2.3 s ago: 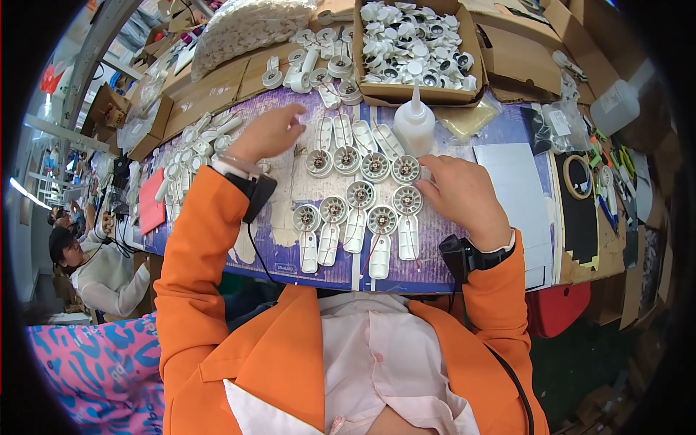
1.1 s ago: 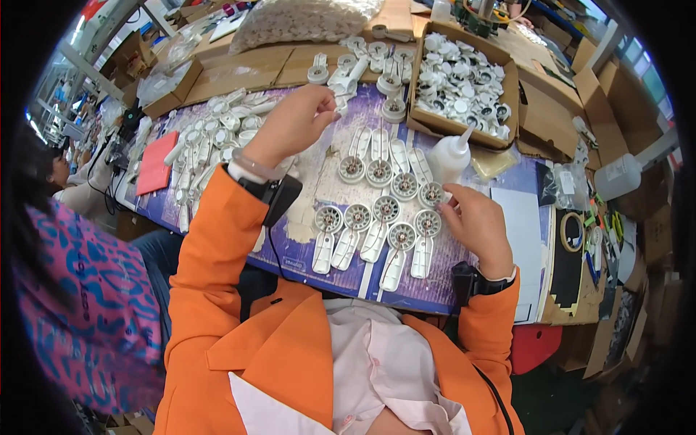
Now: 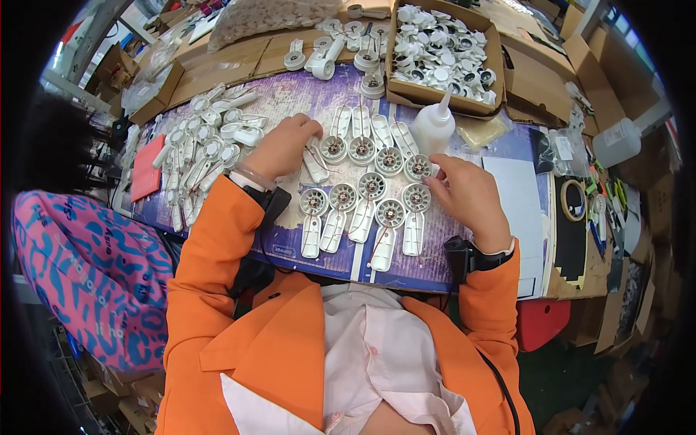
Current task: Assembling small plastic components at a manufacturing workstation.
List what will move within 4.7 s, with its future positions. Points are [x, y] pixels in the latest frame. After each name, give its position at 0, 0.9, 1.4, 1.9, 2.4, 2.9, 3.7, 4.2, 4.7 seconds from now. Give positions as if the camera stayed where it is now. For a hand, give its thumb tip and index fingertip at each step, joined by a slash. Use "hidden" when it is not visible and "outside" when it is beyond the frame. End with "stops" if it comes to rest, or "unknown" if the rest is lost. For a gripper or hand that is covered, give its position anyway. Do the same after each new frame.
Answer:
left hand: [297, 147]/[320, 134] [306, 146]/[295, 135] [321, 166]/[319, 146] [309, 238]/[300, 179] [318, 222]/[300, 182] [300, 216]/[294, 195] [302, 216]/[302, 204] [284, 207]/[289, 196] [294, 213]/[296, 207]
right hand: [431, 180]/[434, 158] [431, 180]/[435, 158] [437, 179]/[438, 163] [424, 216]/[435, 199] [416, 213]/[430, 196] [391, 222]/[409, 206] [439, 242]/[457, 251] [453, 241]/[469, 253] [468, 240]/[482, 250]

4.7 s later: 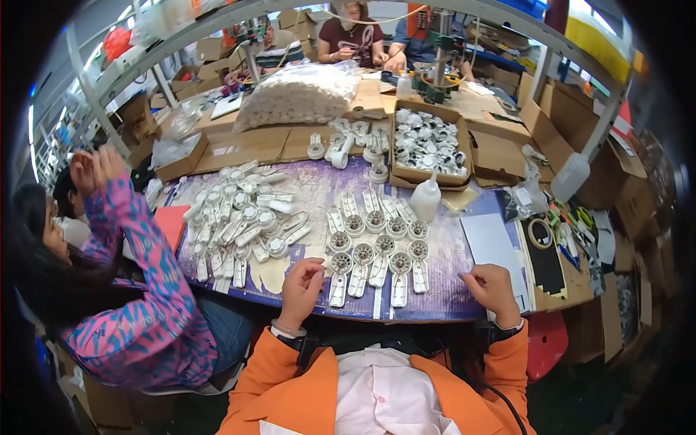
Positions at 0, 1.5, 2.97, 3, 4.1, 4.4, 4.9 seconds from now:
white squeeze bottle with nozzle: [425, 199] [425, 199] [471, 184] [462, 187] [292, 197] [339, 205] [288, 197]
left hand: [320, 273]/[321, 268] [314, 256]/[324, 262] [374, 213]/[369, 153] [390, 217]/[381, 142] [322, 194]/[294, 165] [365, 212]/[328, 179] [303, 189]/[271, 177]
right hand: [461, 277]/[474, 284] [505, 190]/[499, 203] [484, 177]/[462, 159] [480, 178]/[453, 161] [494, 213]/[492, 172] [410, 237]/[431, 180] [480, 192]/[475, 165]

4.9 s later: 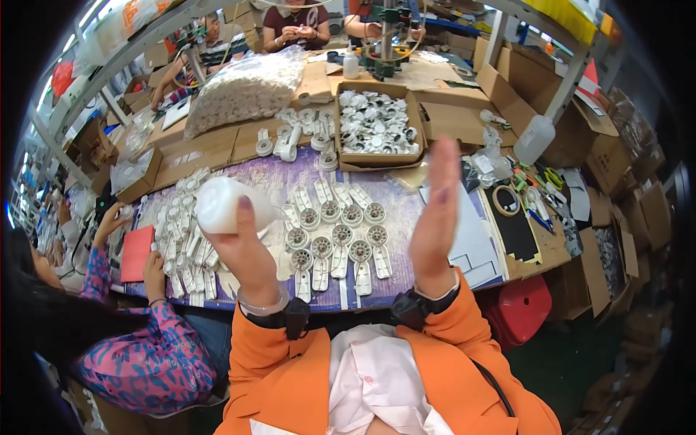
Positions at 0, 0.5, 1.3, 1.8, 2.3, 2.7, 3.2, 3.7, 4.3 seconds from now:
white squeeze bottle with nozzle: [233, 208] [290, 203] [269, 217] [265, 213] [261, 205] [322, 197] [323, 196] [334, 187] [273, 200]
left hand: [243, 200]/[213, 191] [329, 213]/[276, 184] [324, 241]/[288, 187] [293, 227]/[263, 196] [289, 209]/[262, 184] [307, 212]/[300, 170] [317, 194]/[312, 173] [319, 198]/[315, 175] [278, 208]/[279, 189]
right hand: [425, 179]/[421, 145] [323, 248]/[331, 190] [443, 202]/[421, 164] [429, 186]/[444, 143] [415, 192]/[444, 143] [331, 238]/[345, 168] [350, 200]/[341, 171] [335, 218]/[340, 170] [305, 274]/[303, 210]

